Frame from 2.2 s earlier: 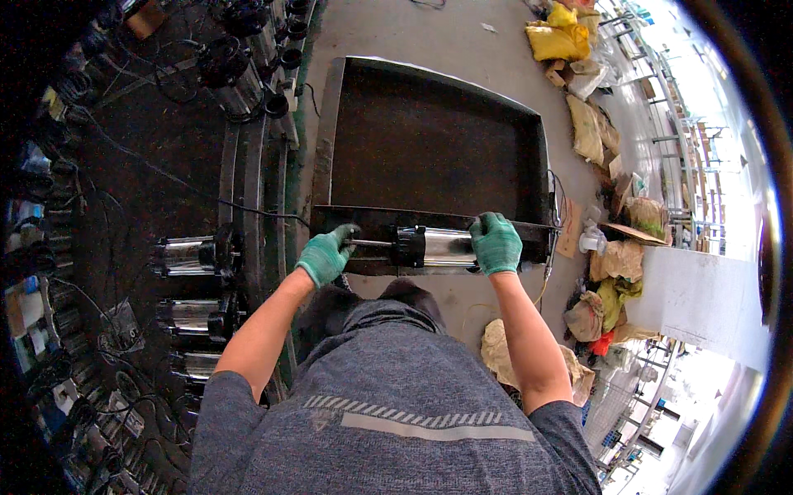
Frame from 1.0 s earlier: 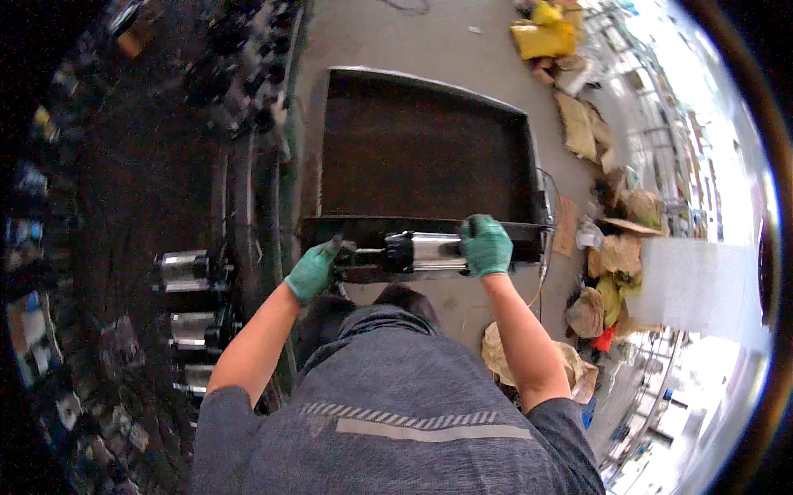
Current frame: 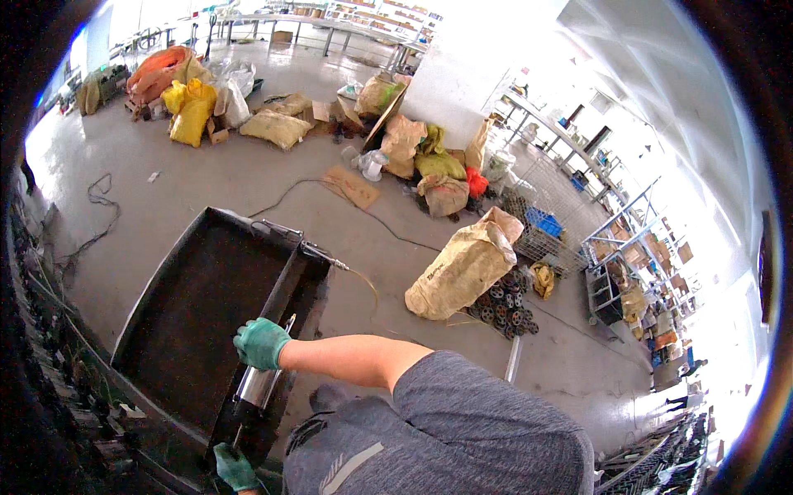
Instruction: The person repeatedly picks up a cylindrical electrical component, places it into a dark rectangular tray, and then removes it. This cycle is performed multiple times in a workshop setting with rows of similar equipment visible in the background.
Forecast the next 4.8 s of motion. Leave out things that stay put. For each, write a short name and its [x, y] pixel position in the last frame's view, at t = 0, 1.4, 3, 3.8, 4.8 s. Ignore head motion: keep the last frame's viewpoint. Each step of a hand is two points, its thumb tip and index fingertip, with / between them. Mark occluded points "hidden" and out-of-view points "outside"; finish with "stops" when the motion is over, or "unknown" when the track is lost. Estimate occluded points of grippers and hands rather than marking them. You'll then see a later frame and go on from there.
metal air chuck on yellow hose: [325, 256] [325, 256] [319, 262] [274, 452] [256, 483]
left hand: [233, 447]/[224, 444] [235, 453]/[232, 454] [273, 459]/[264, 462] [226, 456]/[230, 450] [224, 449]/[236, 452]
right hand: [249, 353]/[249, 346] [246, 358]/[245, 352] [325, 278]/[325, 282] [294, 383]/[277, 379] [260, 353]/[255, 350]

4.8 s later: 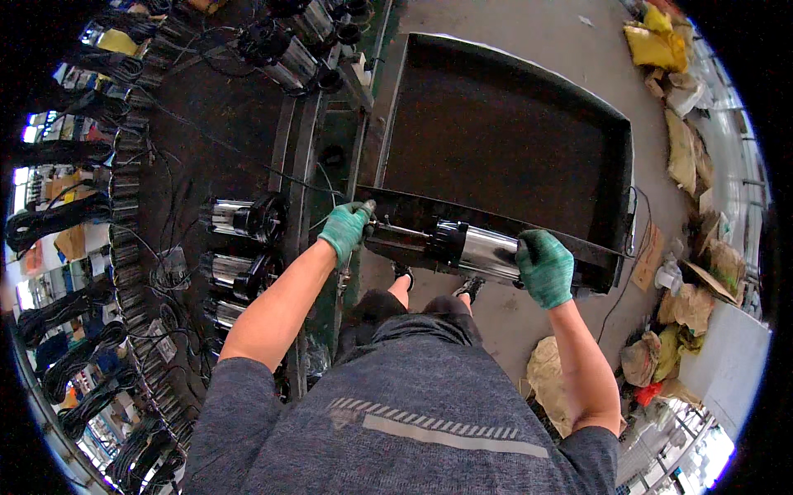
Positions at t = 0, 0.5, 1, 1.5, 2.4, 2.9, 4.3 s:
steel and black cylindrical pump motor with cable: [486, 251] [484, 252] [488, 248] [488, 248] [490, 251] [558, 221] [500, 164]
thin metal tube fitting with valve: [399, 229] [399, 229] [399, 229] [399, 229] [399, 229] [470, 174] hidden
thin metal tube fitting with brass tip: [559, 280] [559, 280] [559, 280] [559, 280] hidden hidden [551, 183]
metal air chuck on yellow hose: [348, 257] [347, 264] [449, 263] [613, 305] [613, 280] stops
left hand: [376, 201]/[374, 211] [375, 202]/[374, 215] [420, 182]/[425, 193] [563, 290]/[565, 282] [341, 199]/[343, 189] [357, 195]/[364, 180] [399, 165]/[395, 161]
right hand: [523, 243]/[525, 236] [522, 243]/[525, 235] [533, 282]/[539, 265] [604, 325]/[606, 325] [534, 256]/[539, 245] [610, 227]/[613, 220] [598, 200]/[599, 195]

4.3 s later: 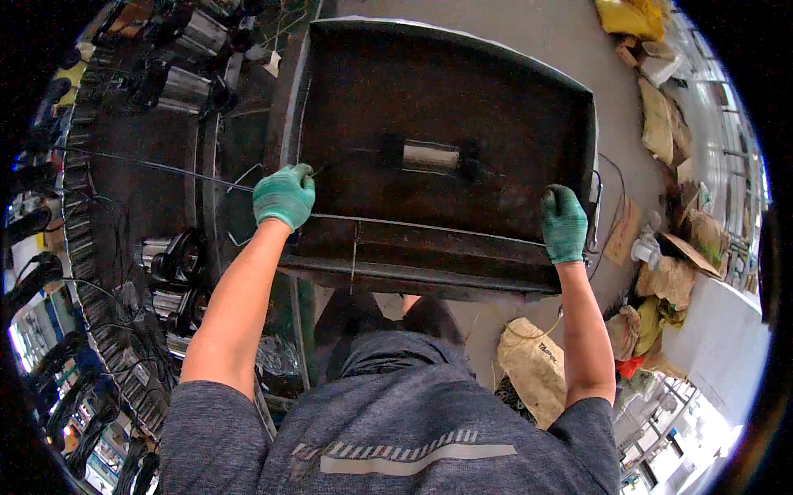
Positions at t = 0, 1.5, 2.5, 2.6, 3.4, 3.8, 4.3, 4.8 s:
right hand: [548, 193]/[551, 186] [543, 197]/[544, 202] stops

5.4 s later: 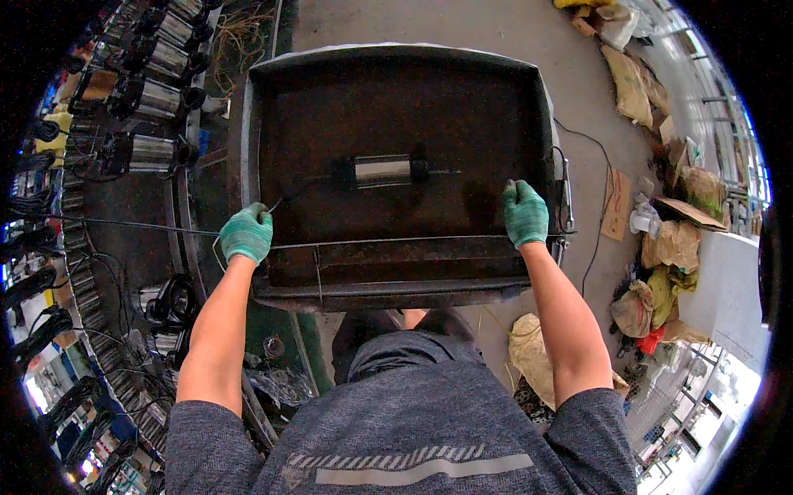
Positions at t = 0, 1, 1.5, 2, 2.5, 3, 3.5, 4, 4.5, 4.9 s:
steel and black cylindrical pump motor with cable: [380, 171] [380, 171] [381, 171] [382, 171] [382, 169] [381, 170] [402, 171] [388, 185] [379, 191] [378, 195]
thin metal tube fitting with brass tip: [446, 172] [446, 172] [447, 171] [446, 172] [447, 169] [448, 173] [438, 174] [426, 201] [414, 210] [414, 212]
left hand: [265, 213]/[262, 210] [265, 212]/[262, 211] [265, 213]/[262, 210] [262, 211]/[259, 206] [259, 211]/[252, 199] [360, 179]/[354, 167] [405, 156]/[397, 155] [380, 177]/[369, 176] [364, 188]/[351, 184] [361, 190]/[349, 186]

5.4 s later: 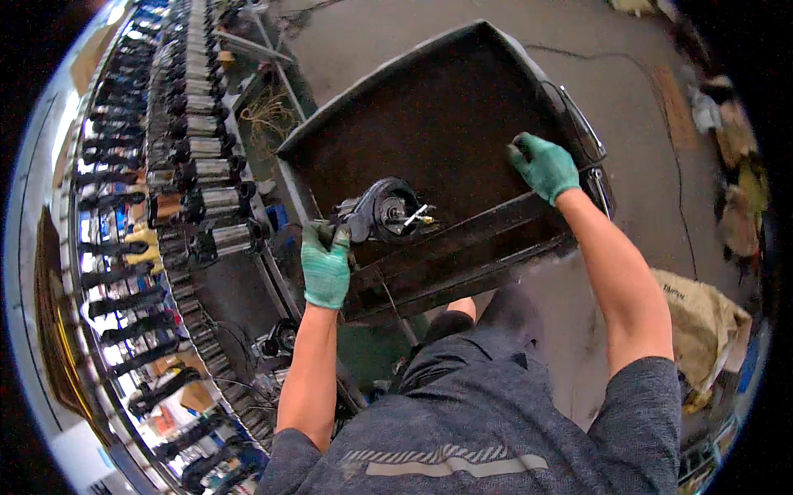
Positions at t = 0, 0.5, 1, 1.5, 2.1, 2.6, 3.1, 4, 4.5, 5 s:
steel and black cylindrical pump motor with cable: [375, 213] [364, 273] [429, 276] [422, 285] [438, 273] stops
thin metal tube fitting with valve: hidden hidden [353, 312] [360, 305] [383, 293] [386, 291] [389, 287] [385, 295] [361, 289] [343, 278]
thin metal tube fitting with brass tip: [419, 215] [425, 255] [507, 247] hidden hidden hidden hidden hidden hidden hidden
left hand: [346, 227]/[333, 232] [382, 284]/[358, 287] [483, 287]/[463, 277] [341, 305]/[337, 295] [364, 288]/[368, 289] [369, 287]/[377, 288] [371, 284]/[380, 287] [367, 291]/[371, 290] [338, 292]/[344, 288] [325, 285]/[319, 275]
right hand: [513, 148]/[521, 147] [449, 260]/[436, 245] [516, 258]/[504, 245] [464, 265]/[458, 240] [449, 254]/[454, 245] stops

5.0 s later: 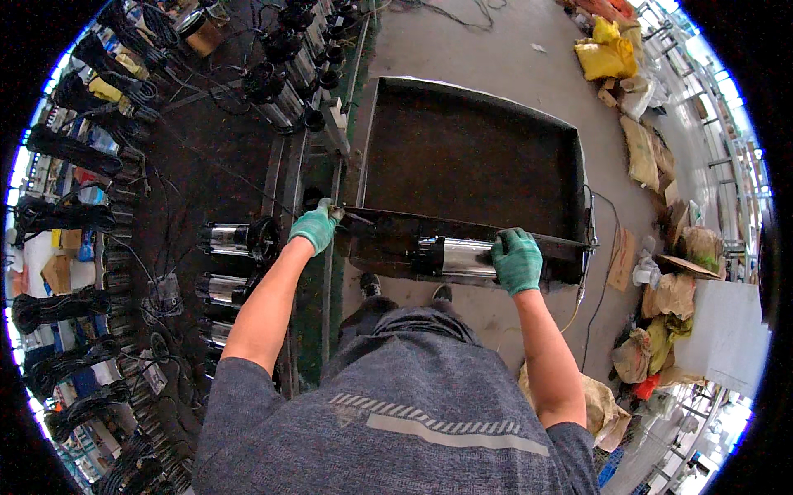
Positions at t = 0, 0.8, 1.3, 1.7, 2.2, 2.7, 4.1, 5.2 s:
steel and black cylindrical pump motor with cable: [465, 257] [471, 260] [467, 259] [468, 258] [468, 259] [466, 258] [482, 257] [543, 262]
thin metal tube fitting with brass tip: hidden [517, 267] [505, 263] [506, 264] [513, 267] [503, 261] [548, 265] hidden
left hand: [337, 212]/[328, 200] [427, 278]/[429, 243] [428, 273]/[426, 238] [426, 273]/[425, 238] [427, 273]/[426, 236] [426, 273]/[425, 238] [386, 228]/[391, 212] [477, 272]/[494, 257]
right hand: [499, 240]/[502, 237] [524, 267]/[528, 271] [516, 272]/[515, 270] [510, 263]/[511, 272] [523, 265]/[513, 257] [511, 270]/[514, 265] [556, 276]/[557, 269] [534, 250]/[537, 247]

